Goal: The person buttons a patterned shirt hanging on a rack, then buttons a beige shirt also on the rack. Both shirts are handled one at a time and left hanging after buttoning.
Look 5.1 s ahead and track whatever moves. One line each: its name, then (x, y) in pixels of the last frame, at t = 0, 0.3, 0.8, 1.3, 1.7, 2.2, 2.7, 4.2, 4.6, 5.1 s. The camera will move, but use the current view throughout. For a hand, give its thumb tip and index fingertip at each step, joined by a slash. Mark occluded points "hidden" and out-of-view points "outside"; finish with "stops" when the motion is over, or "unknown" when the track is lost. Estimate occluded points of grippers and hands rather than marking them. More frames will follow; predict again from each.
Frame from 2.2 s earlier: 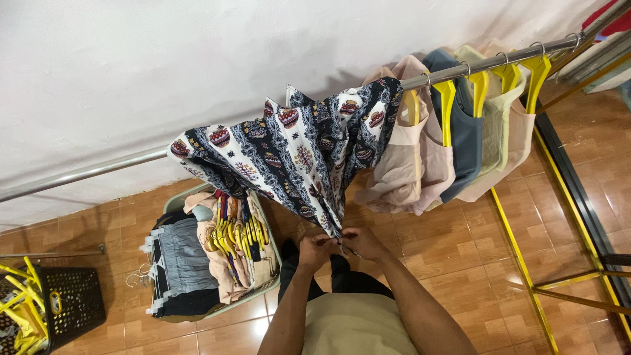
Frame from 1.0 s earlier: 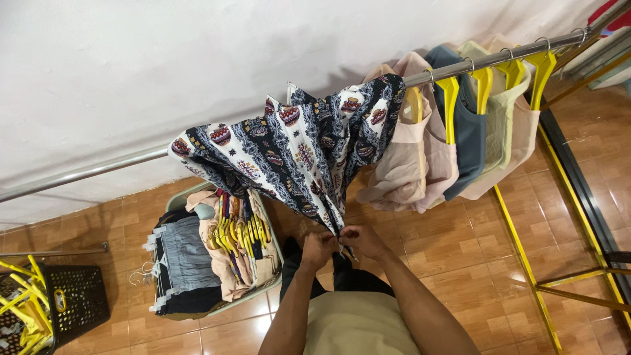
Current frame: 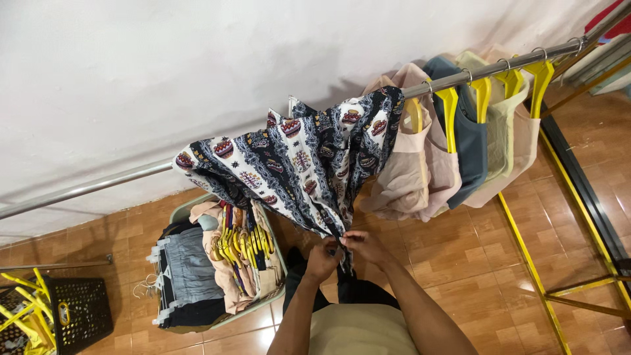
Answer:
patterned batik shirt on wooden hanger: (301, 166) (301, 167) (300, 165) (300, 163) (300, 163) (300, 162) (302, 162) (298, 150) (298, 153) (294, 137)
left hand: (341, 248)/(338, 240) (339, 243)/(339, 243) (329, 232)/(327, 227) (336, 235)/(335, 232) (333, 228)/(333, 229) (329, 228)/(331, 231) (319, 225)/(323, 229) (225, 130)/(216, 147) (234, 128)/(224, 140) (234, 123)/(214, 135)
right hand: (343, 241)/(342, 240) (344, 238)/(341, 236) (340, 243)/(342, 237) (343, 233)/(349, 225) (341, 230)/(336, 230) (343, 244)/(342, 238) (351, 241)/(352, 237) (323, 159)/(331, 143) (315, 167)/(326, 153) (320, 146)/(320, 135)

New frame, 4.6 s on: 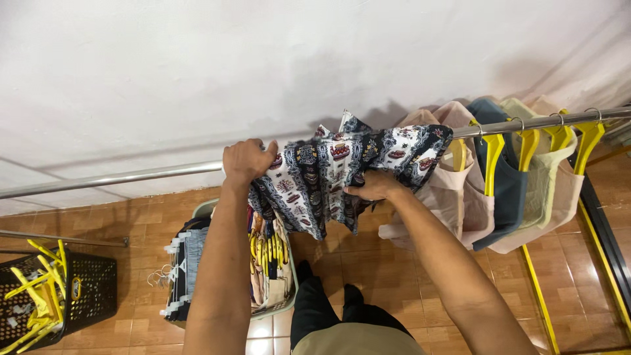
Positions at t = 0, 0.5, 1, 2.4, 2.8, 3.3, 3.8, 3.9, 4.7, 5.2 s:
patterned batik shirt on wooden hanger: (330, 176) (331, 161) (327, 167) (323, 180) (322, 181) (322, 180) (323, 182) (323, 182) (345, 186) (337, 209)
left hand: (275, 144)/(261, 152) (276, 140)/(254, 147) (272, 146)/(249, 143) (281, 168)/(249, 171) (279, 168)/(252, 173) (282, 161)/(253, 156) (282, 172)/(251, 170) (282, 172)/(252, 171) (335, 147)/(328, 125) (334, 169)/(342, 141)
right hand: (344, 191)/(356, 177) (358, 176)/(358, 163) (371, 141)/(383, 127) (367, 147)/(373, 131) (367, 149)/(376, 131) (369, 148)/(376, 132) (367, 150)/(374, 138) (366, 149)/(374, 139) (367, 157)/(369, 137) (356, 188)/(365, 154)

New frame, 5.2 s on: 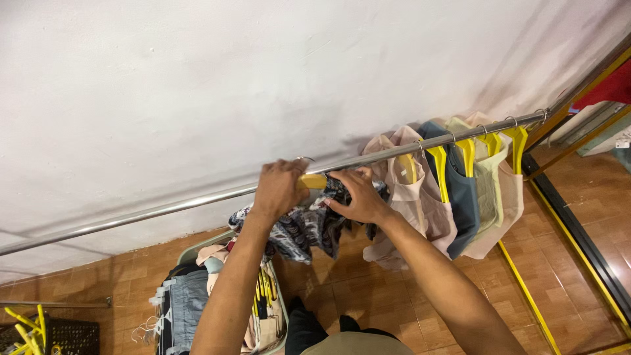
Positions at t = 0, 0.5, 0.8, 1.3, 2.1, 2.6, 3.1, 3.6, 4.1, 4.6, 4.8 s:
patterned batik shirt on wooden hanger: (311, 225) (328, 237) (325, 245) (309, 260) (317, 262) (342, 273) (330, 242) (324, 213) (345, 214) stops
left hand: (303, 189)/(307, 164) (327, 205)/(316, 187) (337, 204)/(319, 194) (303, 236)/(304, 224) (266, 240)/(260, 237) (270, 253)/(268, 251) (283, 250)/(282, 248) (293, 234)/(302, 236) (303, 229)/(311, 230) (318, 233)/(319, 229) (331, 228)/(330, 224)
right hand: (325, 204)/(329, 173) (325, 212)/(325, 186) (327, 212)/(331, 197) (336, 208)/(337, 188) (334, 234)/(341, 217) (340, 213)/(340, 211) (356, 184)/(353, 187) (373, 169)/(361, 169) (383, 177)/(373, 183) (385, 165)/(384, 142) (381, 163)/(376, 141)

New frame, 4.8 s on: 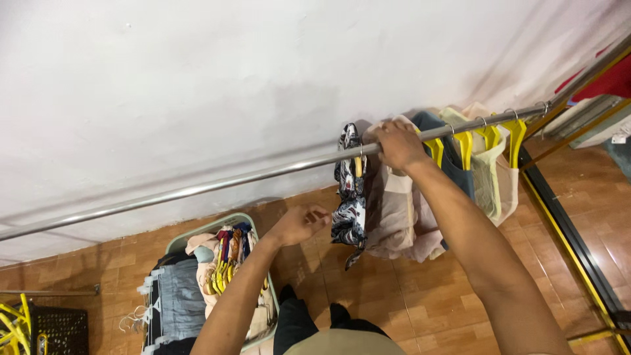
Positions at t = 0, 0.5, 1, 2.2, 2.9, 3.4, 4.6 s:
patterned batik shirt on wooden hanger: (350, 197) (358, 180) (368, 183) (382, 172) (377, 192) (373, 185) (458, 169)
left hand: (329, 222)/(328, 217) (363, 167)/(358, 145) (365, 166)/(363, 149) (382, 160)/(348, 171) (363, 177)/(355, 163) (370, 183)/(378, 140) (284, 301)/(287, 304)
right hand: (381, 155)/(376, 132) (379, 156)/(379, 150) (381, 155)/(380, 151) (378, 153)/(383, 151) (381, 150)/(377, 142) (406, 143)/(400, 112) (333, 246)/(339, 235)

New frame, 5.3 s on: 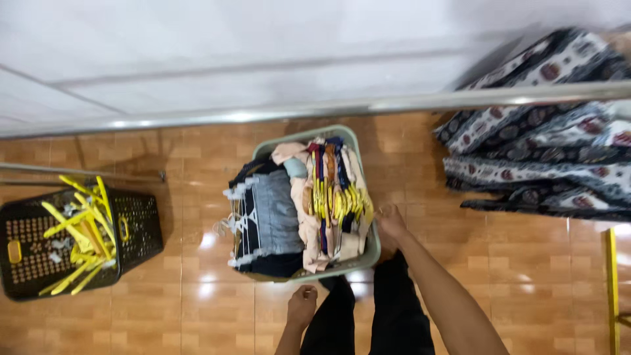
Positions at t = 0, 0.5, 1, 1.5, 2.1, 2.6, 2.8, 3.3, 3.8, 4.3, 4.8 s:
beige collared shirt on wooden hanger: (359, 202) (347, 215) (343, 255) (336, 260) (303, 287) (323, 238) (332, 226) (313, 197) (306, 195) (313, 199) (315, 205)
left hand: (314, 289)/(313, 289) (309, 282)/(310, 285) (322, 259)/(315, 253) (386, 271)/(362, 244) (307, 262)/(325, 249) (282, 232)/(288, 194) (271, 220)/(264, 209) (254, 176)/(237, 178) (259, 176)/(250, 178) (306, 183)/(300, 171) (313, 184)/(309, 175)
right hand: (371, 208)/(379, 203) (369, 220)/(379, 208) (375, 219)/(383, 199) (411, 213)/(365, 177) (379, 204)/(382, 155) (379, 199)/(386, 183) (388, 182)/(394, 165) (348, 143)/(367, 131) (344, 156)/(355, 148) (322, 161)/(323, 164) (318, 171)/(316, 168)

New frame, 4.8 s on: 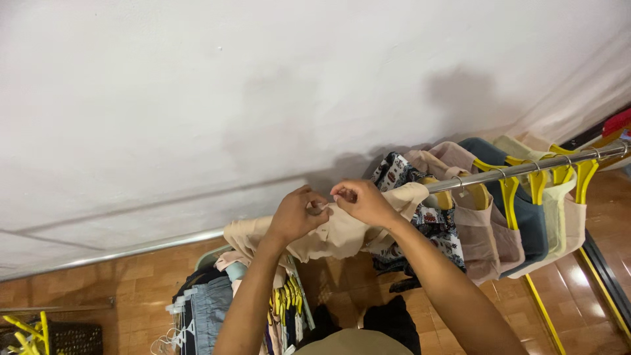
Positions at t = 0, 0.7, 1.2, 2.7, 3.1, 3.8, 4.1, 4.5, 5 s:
left hand: (328, 213)/(325, 202) (320, 207)/(315, 206) (330, 212)/(315, 210) (323, 207)/(317, 207) (323, 206)/(316, 208) (324, 212)/(326, 204) (324, 210)/(323, 205) (323, 213)/(323, 204) (311, 195)/(310, 194)
right hand: (334, 199)/(333, 194) (331, 217)/(334, 215) (330, 213)/(329, 205) (332, 212)/(330, 205) (330, 213)/(329, 207) (330, 207)/(329, 206) (330, 210)/(329, 205) (333, 212)/(331, 206) (336, 197)/(333, 193)

